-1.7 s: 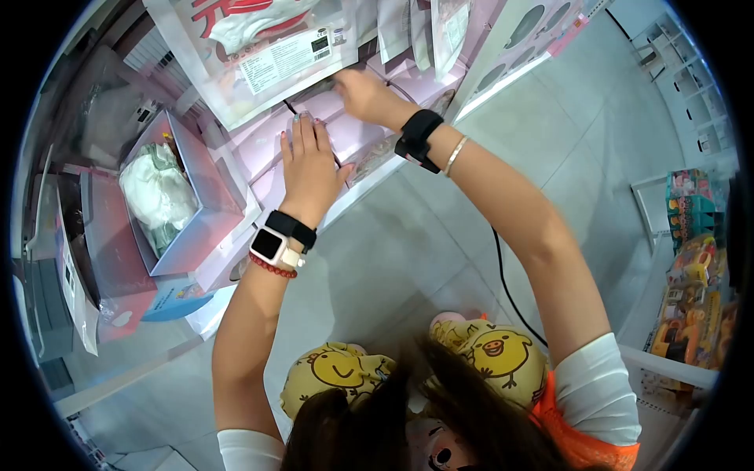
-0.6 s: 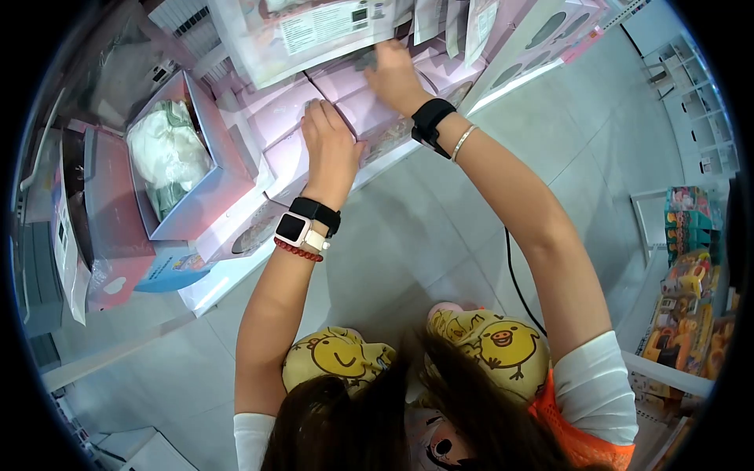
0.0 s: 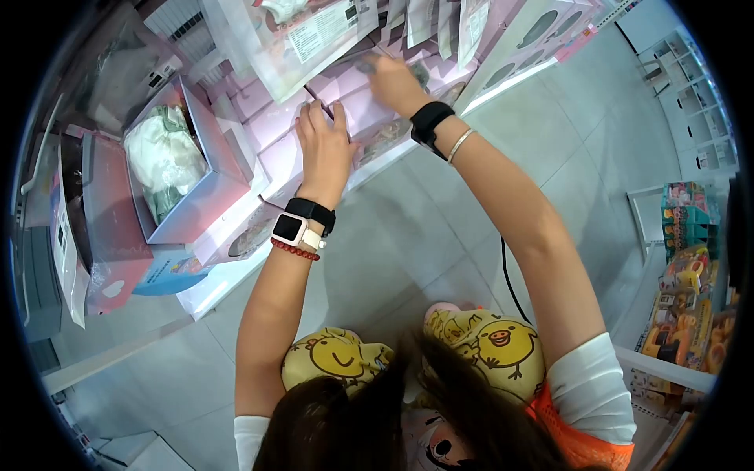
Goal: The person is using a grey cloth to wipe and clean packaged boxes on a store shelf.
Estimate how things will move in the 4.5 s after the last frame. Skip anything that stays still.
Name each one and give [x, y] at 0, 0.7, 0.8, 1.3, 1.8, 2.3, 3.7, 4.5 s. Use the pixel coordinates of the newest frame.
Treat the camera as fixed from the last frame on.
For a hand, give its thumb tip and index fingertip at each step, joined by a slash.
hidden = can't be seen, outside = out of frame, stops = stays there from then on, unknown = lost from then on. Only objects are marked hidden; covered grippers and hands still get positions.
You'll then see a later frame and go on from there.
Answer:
grey striped cloth: [369, 66] [328, 97] [334, 100] [343, 104] [367, 87] [403, 82] [424, 87] [416, 55]
left hand: [356, 140]/[338, 100] [352, 136]/[312, 98] [353, 136]/[314, 99] [351, 139]/[323, 99] [351, 137]/[331, 95] [353, 135]/[343, 91] unknown
right hand: [372, 61]/[368, 41] [340, 98]/[318, 94] [344, 100]/[321, 100] [354, 111]/[334, 100] [369, 105]/[362, 85] [400, 92]/[390, 75] [431, 115]/[419, 93] [432, 68]/[416, 45]

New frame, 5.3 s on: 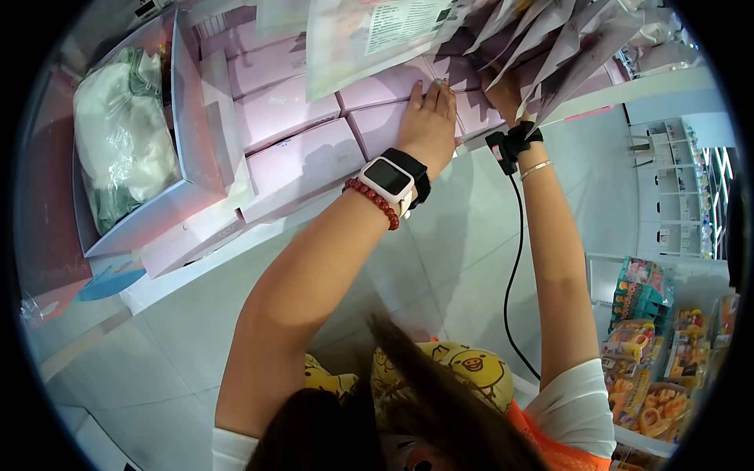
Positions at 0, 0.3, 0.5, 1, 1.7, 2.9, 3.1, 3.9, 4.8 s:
grey striped cloth: [442, 72] [434, 68] [473, 80] [455, 90] [472, 78] [458, 104] [474, 153] [494, 251] [521, 253]
left hand: [455, 134]/[450, 87] [454, 134]/[445, 88] [455, 128]/[440, 78] [452, 132]/[436, 82] [453, 130]/[426, 84] [448, 129]/[422, 80] [449, 129]/[424, 78] [449, 130]/[427, 76] [451, 124]/[431, 70]
right hand: [484, 65]/[486, 52] [444, 72]/[435, 55] [476, 64]/[478, 52] [456, 87]/[446, 70] [466, 77]/[463, 64] [472, 111]/[456, 93] [489, 152]/[472, 135] [494, 245]/[496, 244] [530, 247]/[524, 243]

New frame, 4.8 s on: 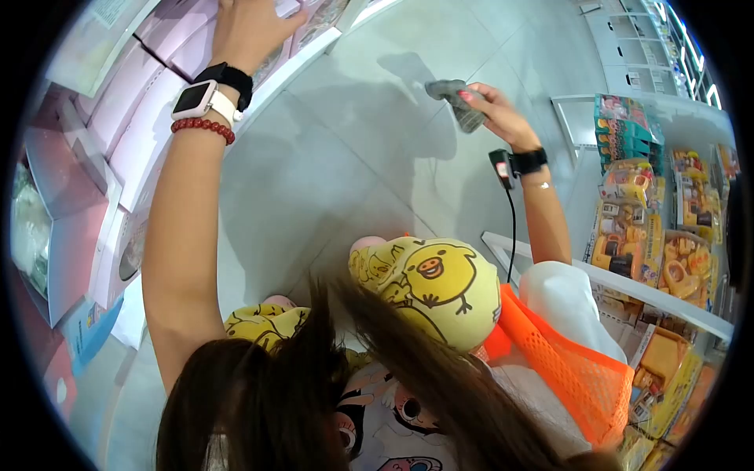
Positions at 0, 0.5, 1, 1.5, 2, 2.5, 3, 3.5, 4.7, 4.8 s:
grey striped cloth: [457, 102] [429, 149] [368, 208] [420, 144] [413, 159] [383, 119] [315, 129] [359, 108] [194, 8] [185, 24]
left hand: [293, 3]/outside [357, 58]/[361, 54] [344, 189]/[372, 167] [368, 192]/[369, 148] [344, 157]/[352, 122] [320, 132]/[331, 131] [296, 120]/[310, 108] [310, 128]/[286, 86] [214, 31]/[169, 22] [215, 29]/[171, 21]
right hand: [464, 92]/[458, 92] [457, 128]/[440, 117] [425, 156]/[418, 137] [428, 108]/[422, 99] [451, 130]/[445, 114] [452, 71]/[454, 62] [372, 105]/[354, 66] [357, 126]/[350, 107] [195, 3]/outside [193, 16]/[186, 9]

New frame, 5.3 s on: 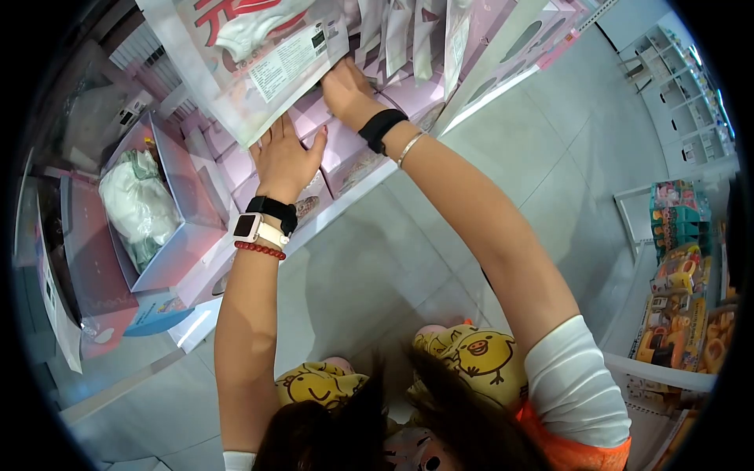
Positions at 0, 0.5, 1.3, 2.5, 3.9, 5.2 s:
grey striped cloth: hidden hidden [336, 94] hidden [347, 115] [314, 104]
left hand: [320, 127]/[277, 104] [319, 129]/[277, 105] [320, 131]/[276, 105] [321, 131]/[275, 105] [317, 131]/[272, 109] [305, 146]/[271, 112]
right hand: [330, 80]/[321, 69] [350, 88]/[345, 71] [348, 97]/[340, 84] [339, 78]/[340, 56] [345, 106]/[319, 95] [315, 104]/[296, 95]

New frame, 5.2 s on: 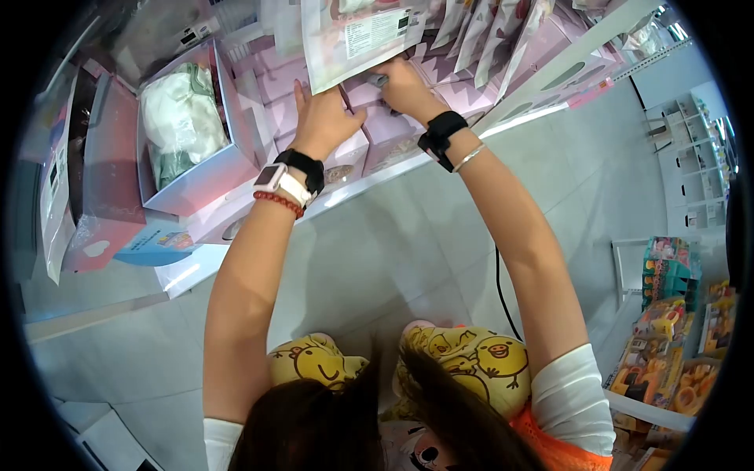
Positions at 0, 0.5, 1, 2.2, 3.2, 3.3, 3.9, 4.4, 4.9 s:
grey striped cloth: [378, 81] [364, 90] [293, 86] [255, 64] hidden hidden hidden hidden hidden
left hand: [370, 114]/[344, 74] [369, 152]/[366, 116] [354, 156]/[321, 115] [355, 162]/[321, 122] [356, 161]/[318, 120] stops
right hand: [379, 81]/[363, 68] [379, 92]/[352, 82] [311, 101]/[288, 85] [265, 70]/[255, 61] [315, 38]/[320, 31] [314, 37]/[319, 31] [307, 41]/[310, 35] [313, 45]/[321, 39] [309, 51]/[307, 40]

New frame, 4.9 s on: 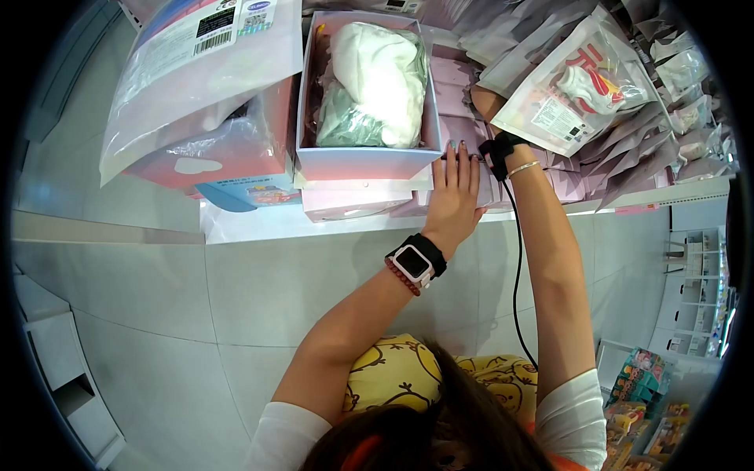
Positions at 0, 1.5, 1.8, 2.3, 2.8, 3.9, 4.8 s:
grey striped cloth: hidden [469, 107] [465, 131] [465, 135] [479, 157] [454, 170] [451, 175]
left hand: [482, 204]/[471, 155] [483, 202]/[471, 154] [482, 206]/[470, 158] [482, 205]/[469, 158] [467, 204]/[476, 196] [440, 227]/[460, 199] [435, 228]/[455, 201]
right hand: [474, 88]/[475, 78] [491, 94]/[486, 83] [470, 114]/[446, 104] [465, 127]/[441, 112] [478, 145]/[457, 130] [464, 155]/[441, 143] [455, 159]/[434, 149]

